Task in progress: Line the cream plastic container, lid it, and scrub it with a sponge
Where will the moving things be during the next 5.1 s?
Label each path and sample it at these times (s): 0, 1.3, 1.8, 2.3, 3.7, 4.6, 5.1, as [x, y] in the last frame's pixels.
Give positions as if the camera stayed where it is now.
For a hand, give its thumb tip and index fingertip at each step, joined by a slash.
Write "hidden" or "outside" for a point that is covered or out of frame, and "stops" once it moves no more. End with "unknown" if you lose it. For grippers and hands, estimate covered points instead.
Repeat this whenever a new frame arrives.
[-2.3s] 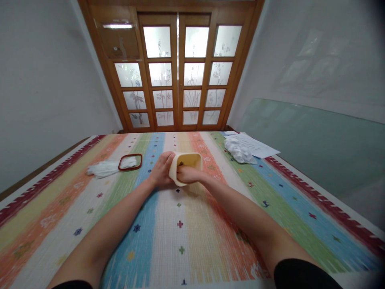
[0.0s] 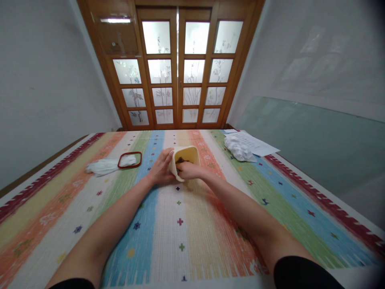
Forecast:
cream plastic container: [185, 161] [190, 162] [181, 154] [188, 159] [192, 164] [181, 152] [186, 152]
gray scrubbing sponge cloth: [180, 162] [183, 171] [181, 166] [181, 166] [185, 165] [179, 166] [176, 153]
left hand: [177, 176]/[174, 152] [181, 180]/[178, 154] [178, 172]/[169, 145] [181, 178]/[177, 151] [181, 180]/[181, 154] [177, 170]/[169, 148] [181, 173]/[171, 150]
right hand: [180, 175]/[175, 174] [185, 178]/[182, 178] [190, 167]/[184, 172] [182, 175]/[179, 176] [182, 177]/[177, 174] [185, 170]/[180, 169] [174, 159]/[173, 156]

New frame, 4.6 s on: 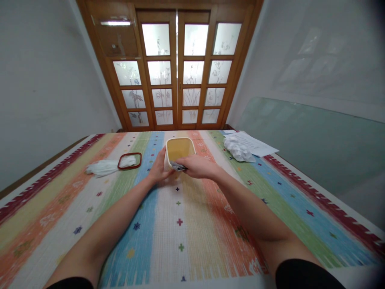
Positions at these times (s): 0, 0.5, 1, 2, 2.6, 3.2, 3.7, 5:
cream plastic container: [180, 153] [185, 152] [178, 158] [182, 161] [186, 164] [182, 161] [181, 162] [187, 165]
gray scrubbing sponge cloth: [178, 166] [175, 154] [172, 171] [174, 174] [182, 163] [174, 175] [173, 173] [180, 168]
left hand: [176, 171]/[168, 148] [180, 173]/[170, 150] [176, 171]/[170, 153] [177, 175]/[171, 152] [175, 175]/[176, 155] [176, 176]/[172, 153] [176, 176]/[172, 153] [178, 176]/[178, 156]
right hand: [184, 170]/[179, 170] [173, 160]/[172, 157] [182, 175]/[175, 178] [177, 177]/[178, 181] [175, 175]/[172, 175] [181, 178]/[178, 182] [176, 176]/[175, 180] [176, 175]/[172, 175]

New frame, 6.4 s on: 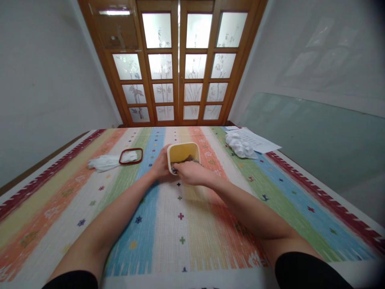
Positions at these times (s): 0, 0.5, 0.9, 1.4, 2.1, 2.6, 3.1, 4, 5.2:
right hand: [178, 172]/[176, 173] [175, 169]/[174, 164] [180, 171]/[180, 176] [178, 173]/[175, 169] [181, 172]/[177, 170] [187, 170]/[181, 173] [180, 171]/[177, 168] [180, 171]/[177, 169] [183, 169]/[183, 173]

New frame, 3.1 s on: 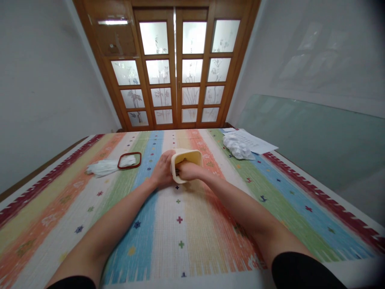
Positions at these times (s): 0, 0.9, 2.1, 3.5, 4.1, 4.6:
cream plastic container: [186, 163] [186, 163] [181, 155] [187, 163] [183, 160] [188, 164]
right hand: [179, 173]/[176, 171] [178, 174]/[175, 171] [180, 172]/[181, 176] [179, 176]/[176, 175] [184, 179]/[182, 182] [179, 174]/[175, 172]

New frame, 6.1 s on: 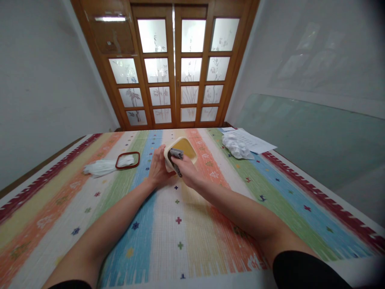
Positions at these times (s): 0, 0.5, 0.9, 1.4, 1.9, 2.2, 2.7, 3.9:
cream plastic container: [180, 153] [178, 154] [177, 155] [184, 165] [180, 159] [179, 158] [183, 161] [185, 163]
gray scrubbing sponge cloth: [176, 159] [174, 160] [174, 169] [180, 163] [175, 174] [176, 175] [177, 167] [179, 164]
left hand: [177, 170]/[163, 149] [177, 169]/[163, 148] [176, 173]/[165, 149] [176, 179]/[174, 154] [175, 174]/[168, 150] [176, 173]/[167, 149] [178, 179]/[173, 152] [178, 178]/[176, 153]
right hand: [170, 157]/[168, 152] [169, 159]/[164, 155] [181, 173]/[174, 178] [174, 178]/[170, 174] [180, 180]/[180, 184] [182, 180]/[180, 184] [175, 177]/[175, 175] [174, 172]/[175, 171]

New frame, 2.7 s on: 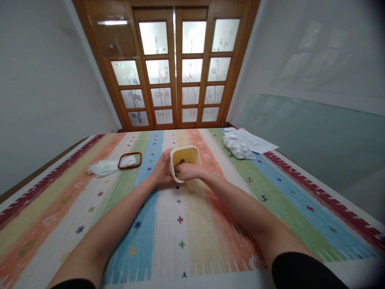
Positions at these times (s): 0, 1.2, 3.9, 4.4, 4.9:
right hand: [177, 177]/[176, 175] [176, 172]/[176, 171] [170, 168]/[168, 159] [173, 165]/[171, 157] [170, 169]/[168, 158]

